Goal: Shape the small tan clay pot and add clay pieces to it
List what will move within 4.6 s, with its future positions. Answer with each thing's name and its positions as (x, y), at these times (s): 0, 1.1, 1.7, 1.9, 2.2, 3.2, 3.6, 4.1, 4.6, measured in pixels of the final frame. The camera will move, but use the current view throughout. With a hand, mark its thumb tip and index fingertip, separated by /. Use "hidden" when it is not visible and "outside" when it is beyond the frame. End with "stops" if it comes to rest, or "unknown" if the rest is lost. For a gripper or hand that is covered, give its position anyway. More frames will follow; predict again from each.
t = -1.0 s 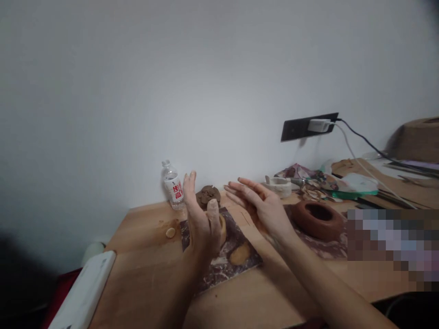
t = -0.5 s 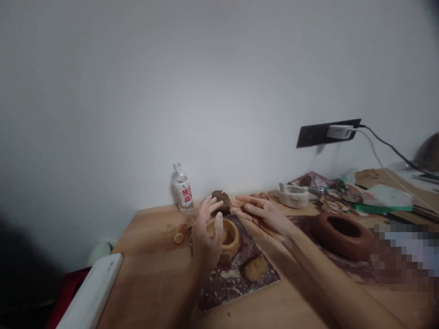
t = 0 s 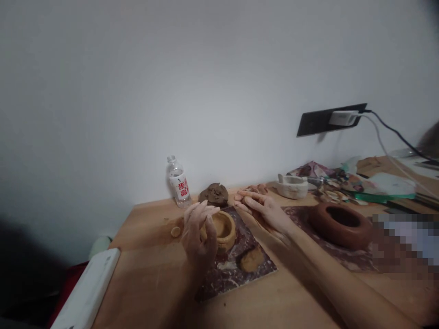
small tan clay ball: (242, 200) (244, 209) (242, 213) (243, 210) (244, 209) (236, 208) (240, 211) (242, 211) (235, 213)
left hand: (208, 219)/(214, 210) (215, 215)/(225, 215) (217, 216)/(224, 212) (215, 215)/(224, 212) (207, 210)/(215, 206) unknown
right hand: (244, 197)/(240, 195) (244, 205)/(237, 207) (243, 211)/(238, 209) (243, 203)/(235, 207) (243, 201)/(238, 208) (241, 205)/(234, 201) (241, 208)/(233, 205) (242, 208)/(239, 212) (240, 215)/(232, 205)

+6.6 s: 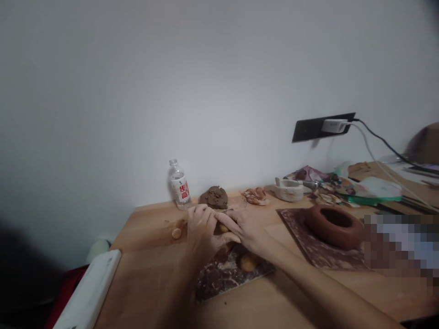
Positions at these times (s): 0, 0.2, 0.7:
left hand: (242, 240)/(223, 223) (242, 237)/(228, 230) (200, 209)/(204, 225)
right hand: (216, 216)/(223, 232) (215, 220)/(230, 236) (258, 181)/(261, 204)

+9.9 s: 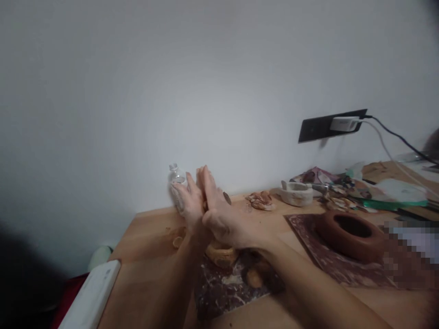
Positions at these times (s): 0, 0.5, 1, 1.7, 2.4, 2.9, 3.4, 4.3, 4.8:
small tan clay ball: hidden hidden hidden (205, 205) (201, 206) (199, 203) (189, 203) hidden hidden
right hand: (184, 217)/(188, 173) (187, 242)/(189, 181) (191, 242)/(191, 182) (215, 180)/(200, 175) (199, 215)/(193, 216) (195, 215)/(183, 199) (193, 225)/(181, 199) (186, 230)/(185, 193) (178, 248)/(181, 198)

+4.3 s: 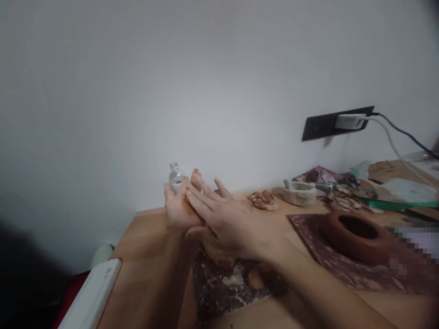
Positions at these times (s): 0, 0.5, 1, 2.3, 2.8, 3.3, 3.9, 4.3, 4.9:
small tan clay ball: hidden hidden hidden (194, 197) (190, 196) (191, 200) (215, 186) (230, 178) (224, 183)
left hand: (169, 181)/(193, 171) (164, 180)/(184, 170) (165, 180)/(183, 171) (176, 183)/(194, 169) (173, 182)/(191, 167) (173, 180)/(192, 165) (181, 179)/(203, 172) (200, 180)/(211, 174) unknown
right hand: (186, 230)/(185, 192) (178, 249)/(181, 198) (182, 251)/(184, 197) (187, 242)/(195, 184) (185, 242)/(191, 187) (183, 246)/(187, 188) (204, 208)/(187, 205) (223, 188)/(220, 173) (229, 173)/(220, 174)

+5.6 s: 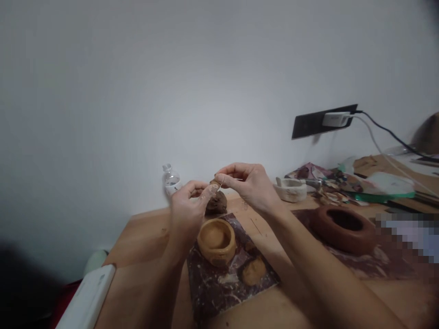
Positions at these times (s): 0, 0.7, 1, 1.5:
small tan clay ball: (215, 183) (226, 179) (248, 184) (260, 237)
left hand: (217, 185)/(215, 190) (215, 180)/(223, 200) (261, 248)/(257, 253) (262, 267)/(262, 273)
right hand: (214, 176)/(215, 178) (221, 180)/(220, 182) (249, 185)/(246, 183) (265, 240)/(264, 240)

